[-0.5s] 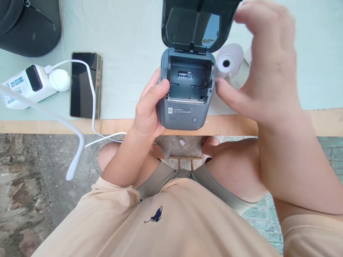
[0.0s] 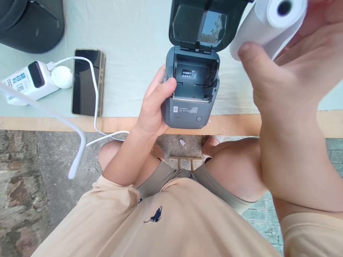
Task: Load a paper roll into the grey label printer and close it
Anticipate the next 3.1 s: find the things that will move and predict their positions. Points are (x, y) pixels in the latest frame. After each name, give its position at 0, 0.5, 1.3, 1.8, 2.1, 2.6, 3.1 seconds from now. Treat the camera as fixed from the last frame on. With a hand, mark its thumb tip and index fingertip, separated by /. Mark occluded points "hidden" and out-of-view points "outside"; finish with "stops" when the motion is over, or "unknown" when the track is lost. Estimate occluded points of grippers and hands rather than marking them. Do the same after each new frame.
grey label printer: (191, 87) (189, 89) (191, 88) (194, 87) (196, 85) (198, 85) (194, 88)
thick white paper roll: (220, 65) (205, 67) (194, 92) (198, 96) (197, 97) (200, 109) (192, 122)
left hand: (175, 72)/(187, 62) (178, 77)/(186, 58) (192, 107)/(178, 55) (193, 119)/(179, 54) (194, 116)/(179, 53) (191, 122)/(174, 50) (180, 101)/(182, 62)

